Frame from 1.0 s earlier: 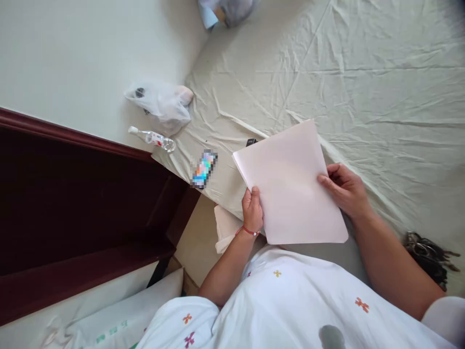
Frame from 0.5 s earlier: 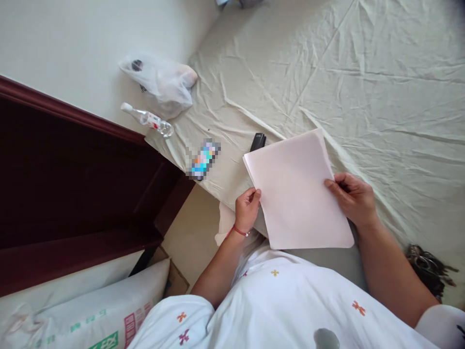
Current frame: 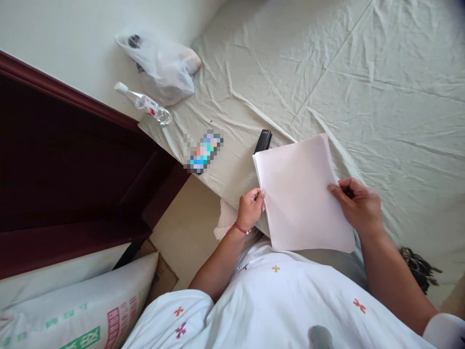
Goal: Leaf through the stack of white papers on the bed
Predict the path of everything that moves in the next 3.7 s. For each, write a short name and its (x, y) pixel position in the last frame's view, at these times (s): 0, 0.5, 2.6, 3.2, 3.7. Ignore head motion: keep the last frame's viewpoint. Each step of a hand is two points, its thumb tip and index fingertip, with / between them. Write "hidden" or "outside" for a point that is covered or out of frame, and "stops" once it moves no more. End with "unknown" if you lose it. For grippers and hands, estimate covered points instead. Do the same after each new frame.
stack of white papers: (304, 197) (305, 192) (299, 185) (299, 182) (301, 182)
right hand: (329, 186)/(334, 191) (332, 182)/(335, 189) (332, 183)/(329, 182) (336, 189)/(333, 191) (341, 186)/(338, 188)

